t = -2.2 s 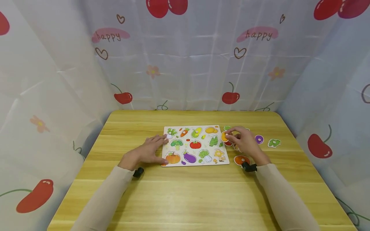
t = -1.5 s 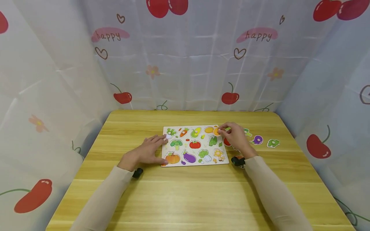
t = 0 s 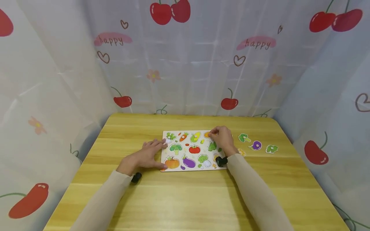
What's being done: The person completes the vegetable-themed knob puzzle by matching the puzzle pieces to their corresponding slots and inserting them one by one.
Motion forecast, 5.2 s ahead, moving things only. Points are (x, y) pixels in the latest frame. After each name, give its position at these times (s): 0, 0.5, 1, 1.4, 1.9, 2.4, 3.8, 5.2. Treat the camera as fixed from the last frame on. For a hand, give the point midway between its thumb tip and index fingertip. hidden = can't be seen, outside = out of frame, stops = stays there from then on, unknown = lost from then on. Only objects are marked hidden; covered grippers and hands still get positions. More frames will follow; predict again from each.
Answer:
right hand: (211, 134) (211, 135) (211, 135) (212, 134) (215, 135) (222, 135) (245, 137) (245, 139)

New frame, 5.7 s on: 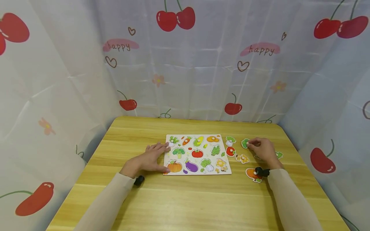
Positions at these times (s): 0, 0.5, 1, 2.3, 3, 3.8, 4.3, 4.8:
green broccoli puzzle piece: (246, 143) (244, 140) (235, 139) (205, 141) (187, 144) (178, 150) stops
right hand: (249, 144) (247, 140) (238, 140) (207, 142) (188, 146) (180, 152) stops

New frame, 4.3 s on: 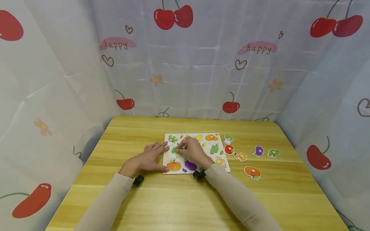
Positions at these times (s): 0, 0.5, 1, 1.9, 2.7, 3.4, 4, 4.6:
right hand: (178, 151) (177, 151) (177, 151) (186, 149) (202, 148) (221, 147) (229, 148) (230, 149)

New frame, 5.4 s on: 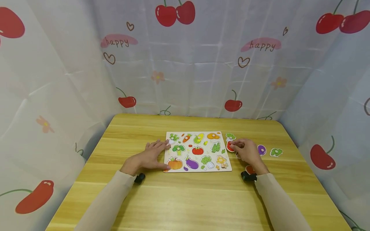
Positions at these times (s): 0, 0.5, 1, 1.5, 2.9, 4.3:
red tomato puzzle piece: (231, 146) (229, 144) (222, 144) (213, 146) (197, 150) (196, 150)
right hand: (232, 145) (231, 144) (224, 144) (215, 146) (199, 150) (198, 151)

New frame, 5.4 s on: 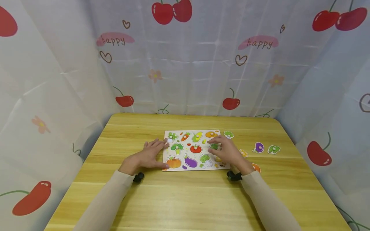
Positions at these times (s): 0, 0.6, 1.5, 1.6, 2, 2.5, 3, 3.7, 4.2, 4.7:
green pea pod puzzle piece: (274, 150) (274, 150) (274, 150) (274, 150) (270, 151) (266, 154) (263, 154) (257, 153) (251, 153) (245, 152)
right hand: (210, 147) (227, 152) (264, 151) (266, 150) (268, 150) (268, 152) (266, 155) (259, 152) (252, 152) (246, 152)

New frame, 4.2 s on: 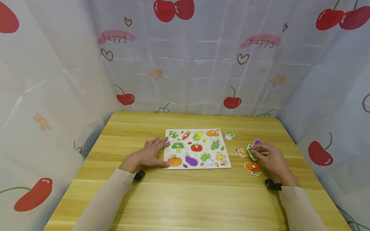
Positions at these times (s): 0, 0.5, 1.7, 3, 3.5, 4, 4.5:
green pea pod puzzle piece: (252, 152) (246, 151) (228, 150) (218, 147) stops
right hand: (253, 151) (247, 151) (230, 149) (222, 146) (220, 145) stops

